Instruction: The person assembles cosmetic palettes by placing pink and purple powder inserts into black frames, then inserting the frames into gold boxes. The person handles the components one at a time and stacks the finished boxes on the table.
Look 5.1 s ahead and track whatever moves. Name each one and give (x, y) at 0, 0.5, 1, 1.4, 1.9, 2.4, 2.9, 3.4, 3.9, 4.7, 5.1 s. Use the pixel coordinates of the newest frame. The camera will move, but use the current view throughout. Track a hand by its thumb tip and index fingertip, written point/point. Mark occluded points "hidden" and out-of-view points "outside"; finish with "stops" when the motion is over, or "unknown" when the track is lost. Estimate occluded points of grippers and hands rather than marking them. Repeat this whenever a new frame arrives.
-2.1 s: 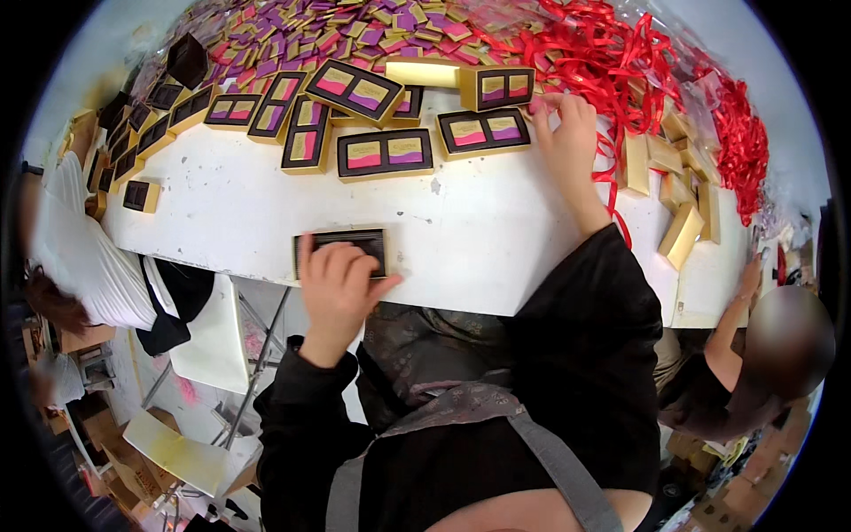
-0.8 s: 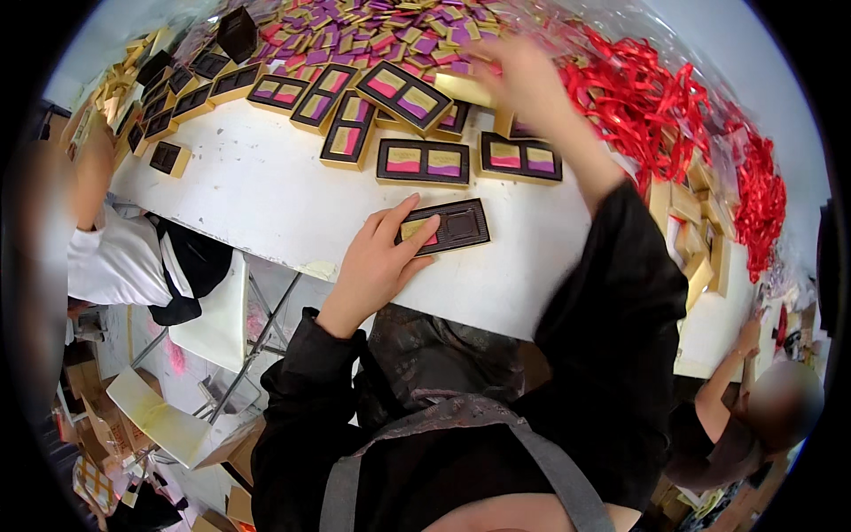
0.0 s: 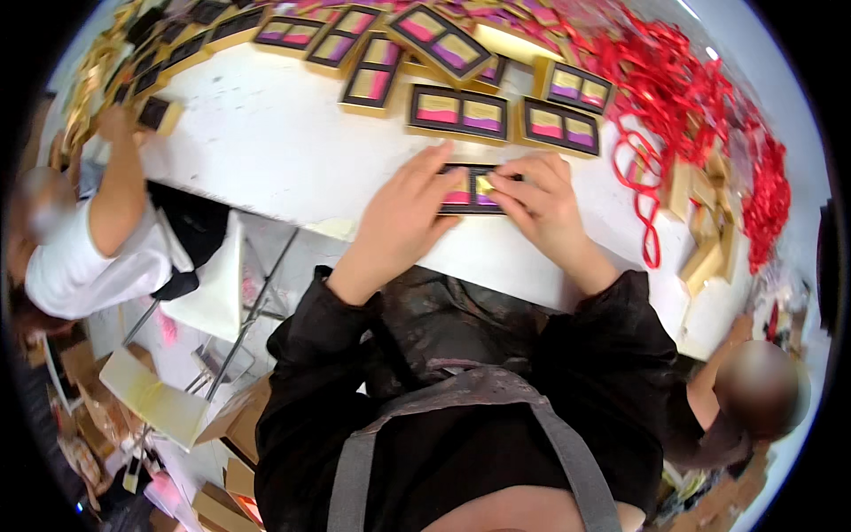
gold box with black tray: (476, 189) (467, 168) (475, 33) stops
gold box with black tray: (157, 114) (175, 120) (517, 209) (514, 209) (505, 204) (502, 191) (491, 193) (489, 115) (472, 118) stops
gold box with black tray: hidden hidden hidden hidden hidden hidden hidden (220, 75) (501, 230) (510, 226) (520, 225)
pink and gold square insert: (455, 189) (429, 162) (449, 16) stops
purple and gold square insert: (489, 190) (492, 177) (494, 34) stops
pink and gold square insert: hidden hidden (647, 171) (563, 198) (479, 202) (477, 191) (470, 191) (470, 110) (450, 113) stops
purple and gold square insert: hidden hidden hidden hidden hidden (533, 160) (513, 197) (510, 120) (495, 120) stops
pink and gold square insert: hidden hidden hidden hidden hidden hidden hidden hidden hidden (592, 170) (497, 224)
left hand: (455, 223)/(462, 174) (203, 128)/(192, 111) (531, 262)/(542, 210) (473, 240)/(482, 166) (463, 240)/(492, 196) (468, 228)/(484, 186) (305, 18)/(299, 1) (235, 83)/(201, 91) (457, 248)/(473, 230) (474, 245)/(478, 196) (481, 252)/(495, 196)
right hand: (510, 205)/(506, 184) (476, 211)/(486, 162) (628, 170)/(640, 175) (561, 195)/(569, 177) (528, 43)/(538, 47) (548, 153)/(538, 133) (514, 231)/(516, 187) (498, 151)/(507, 114) (599, 150)/(598, 141) (578, 184)/(586, 174) (501, 272)/(506, 239)

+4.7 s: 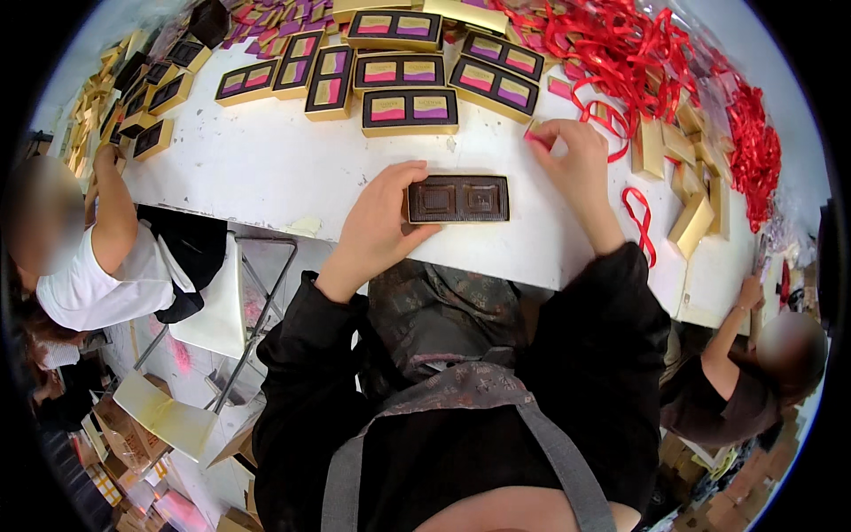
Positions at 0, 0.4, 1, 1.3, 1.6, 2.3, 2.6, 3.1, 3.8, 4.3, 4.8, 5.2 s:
gold box with black tray: (457, 199) (461, 187) (423, 148) (420, 155) (432, 185) (414, 148) stops
gold box with black tray: (153, 138) (153, 138) (153, 138) (153, 138) (153, 138) (423, 236) (446, 224) (453, 222) (443, 203) (442, 199) (444, 205) (448, 206)
pink and gold square insert: (533, 132) (435, 189) (404, 155) (401, 159) (411, 189) (393, 149) stops
purple and gold square insert: hidden hidden hidden (451, 145) (467, 185) (448, 147) stops
pink and gold square insert: hidden hidden hidden hidden hidden (559, 85) (558, 121) (429, 224) (423, 208) (426, 201) stops
purple and gold square insert: hidden hidden hidden hidden hidden hidden hidden hidden hidden (448, 285) (478, 273) (517, 195)
left hand: (434, 227)/(424, 177) (440, 232)/(441, 174) (425, 217)/(433, 170) (425, 210)/(430, 166) (314, 109)/(298, 68) (448, 273)/(432, 249) (428, 254)/(426, 194) (444, 250)/(433, 195) (431, 244)/(433, 195) (430, 235)/(434, 189) stops
right hand: (531, 153)/(536, 141) (462, 248)/(459, 214) (418, 3)/outside (459, 134)/(463, 123) (478, 195)/(478, 175) (560, 83)/(558, 64) (542, 121)/(542, 112) (448, 252)/(445, 228) (499, 3)/outside (484, 287)/(475, 282) (478, 280)/(475, 266) (507, 163)/(491, 150)

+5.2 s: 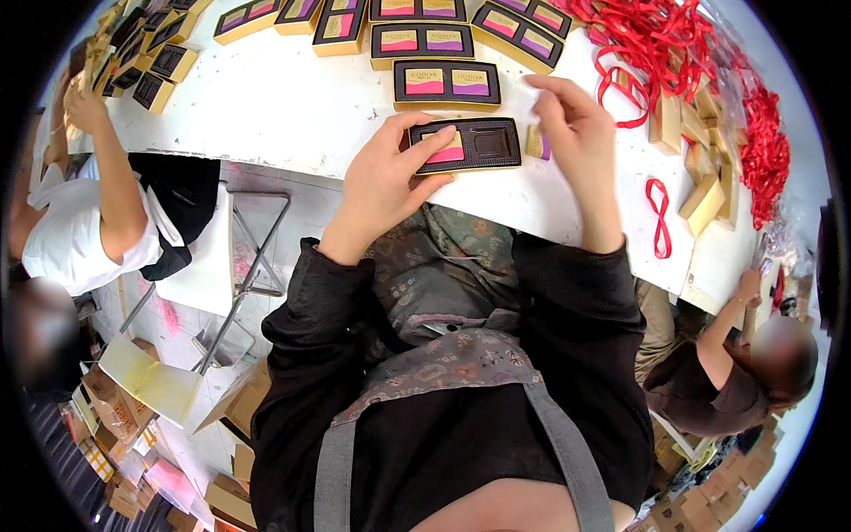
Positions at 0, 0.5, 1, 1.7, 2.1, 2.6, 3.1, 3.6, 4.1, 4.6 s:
gold box with black tray: (464, 145) (462, 147) (449, 145) (414, 124) (387, 27) stops
gold box with black tray: (152, 90) (152, 90) (152, 90) (221, 119) (414, 171) (502, 167) (491, 174) (485, 146) (486, 145) (488, 152)
pink and gold square insert: (443, 146) (440, 147) (427, 144) (389, 115) (365, 20) stops
purple and gold square insert: (537, 142) (525, 141) (471, 148) (441, 116) (410, 24) stops
pink and gold square insert: hidden hidden hidden hidden hidden (553, 98) (482, 162) (467, 141) (466, 140) (471, 148)
left hand: (445, 179)/(451, 132) (441, 180)/(450, 131) (211, 60)/(195, 46) (258, 117)/(243, 90) (448, 236)/(451, 179) (467, 191)/(470, 150) (478, 196)/(485, 128) (467, 185)/(476, 136) stops
right hand: (529, 108)/(512, 93) (517, 160)/(526, 125) (476, 179)/(476, 133) (442, 148)/(441, 115) (605, 59)/(611, 70) (569, 111)/(568, 106) (491, 199)/(490, 161) outside (555, 9)/outside (516, 154)/(528, 153)

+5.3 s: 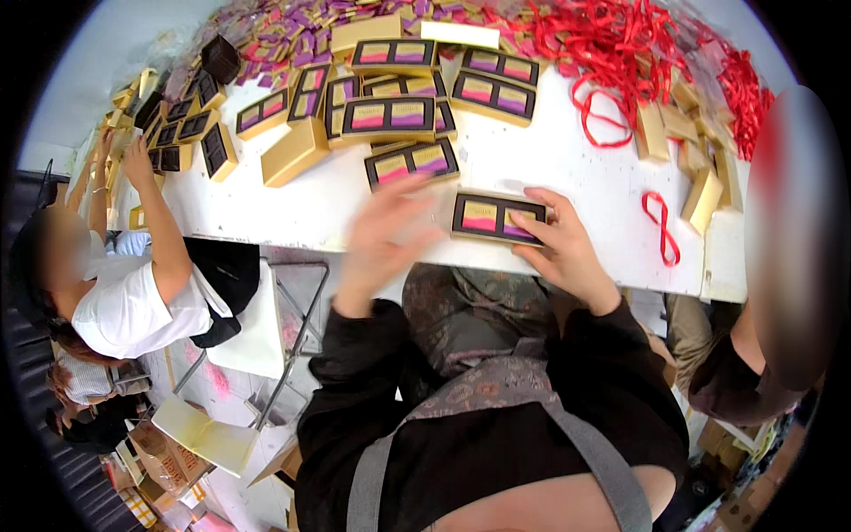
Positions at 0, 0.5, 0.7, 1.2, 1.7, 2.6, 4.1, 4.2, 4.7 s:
gold box with black tray: (500, 219) (449, 71) stops
gold box with black tray: (294, 150) (375, 213) (484, 209) (495, 218) (483, 211) (488, 201) (287, 81) stops
gold box with black tray: (218, 150) (218, 150) (218, 150) (218, 150) (218, 150) (218, 150) (487, 195) stops
pink and gold square insert: (479, 217) (431, 68) (431, 68) (431, 68) (431, 68) (431, 68) hidden hidden hidden
purple and gold square insert: (520, 223) (468, 84) (468, 84) (468, 84) (468, 84) (468, 84) hidden hidden hidden
pink and gold square insert: hidden hidden hidden (480, 212) (466, 222) (470, 208) hidden hidden hidden
pink and gold square insert: hidden hidden hidden hidden hidden hidden (485, 164) (478, 188) (473, 201)
left hand: (427, 228)/(426, 187) (385, 244)/(321, 177) (484, 245)/(452, 207) (489, 246)/(462, 175) (479, 250)/(482, 204) (482, 236)/(478, 194) (474, 235)/(474, 181) (475, 235)/(468, 173) (474, 231)/(465, 168)
right hand: (523, 243)/(517, 208) (509, 59)/(507, 56) (500, 45)/(511, 41) (502, 206)/(488, 205) (493, 87)/(498, 84) (520, 228)/(516, 204) (504, 147)/(503, 137) (490, 185)/(488, 172) (469, 213)/(469, 185)

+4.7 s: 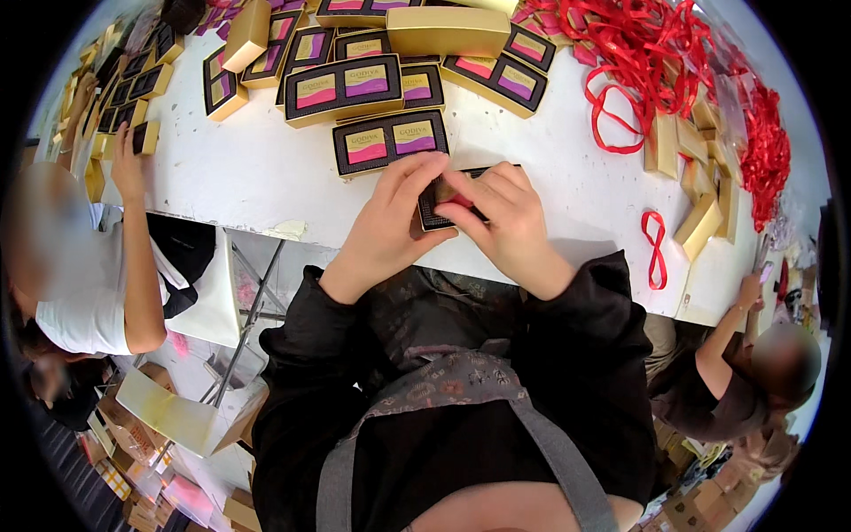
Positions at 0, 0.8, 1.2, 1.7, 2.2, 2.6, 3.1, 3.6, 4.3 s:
gold box with black tray: (468, 197) (471, 184) (467, 202) (471, 202) (472, 206) (479, 210) (474, 215) (441, 272) (481, 284)
pink and gold square insert: (452, 197) (452, 203) (451, 206) (454, 203) (443, 203) (453, 207) (452, 197) (421, 245) hidden
purple and gold square insert: hidden hidden hidden (507, 195) (481, 211) (496, 212) (489, 221) (466, 278) hidden
clear plastic sleeve: hidden hidden hidden hidden hidden outside (366, 213) (333, 204) (470, 275)
left hand: (448, 229)/(448, 159) (446, 239)/(461, 203) (445, 242)/(459, 214) (446, 235)/(457, 213) (436, 222)/(461, 198) (443, 239)/(461, 206) (310, 190)/(381, 142) (279, 222)/(324, 144) (484, 304)/(446, 254)
right hand: (444, 210)/(450, 179) (460, 238)/(462, 211) outside (518, 193)/(507, 180) (485, 218)/(478, 185) outside (497, 241)/(517, 187) (446, 303)/(486, 258) (494, 271)/(501, 234)

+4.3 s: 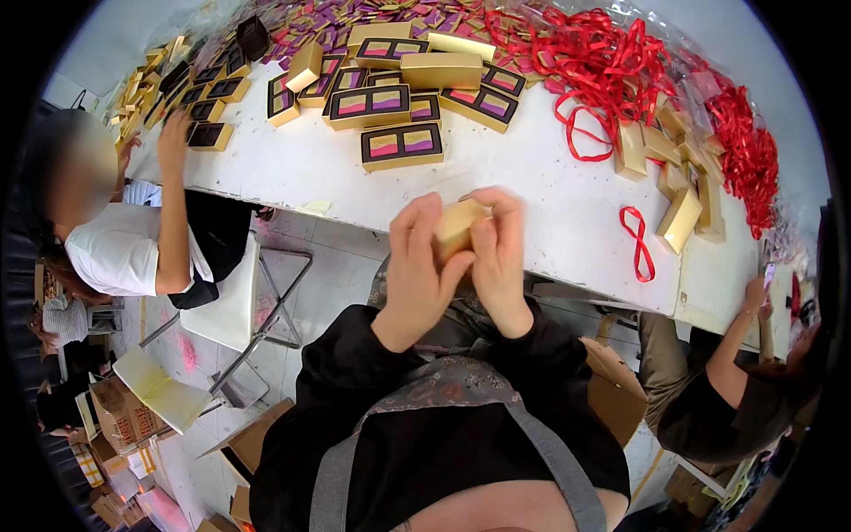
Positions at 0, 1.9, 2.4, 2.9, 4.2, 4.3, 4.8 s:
gold box with black tray: (440, 70) (440, 70) (440, 70) (447, 65) (430, 186) (417, 183) (506, 225)
gold box with black tray: (459, 229) (671, 208) stops
clear plastic sleeve: (453, 231) (671, 208) stops
clear plastic sleeve: hidden hidden outside (329, 130) (333, 143) (334, 154) (499, 227)
left hand: (464, 252)/(429, 197) (411, 170)/(395, 128) (402, 168)/(385, 134) (266, 131)/(359, 102) (303, 155)/(346, 119) (312, 165)/(360, 125) (460, 266)/(465, 250)
right hand: (470, 221)/(476, 197) (503, 30)/(506, 8) outside (465, 69)/(483, 32) (477, 215)/(463, 186) (464, 209)/(453, 178) (520, 205)/(517, 186)

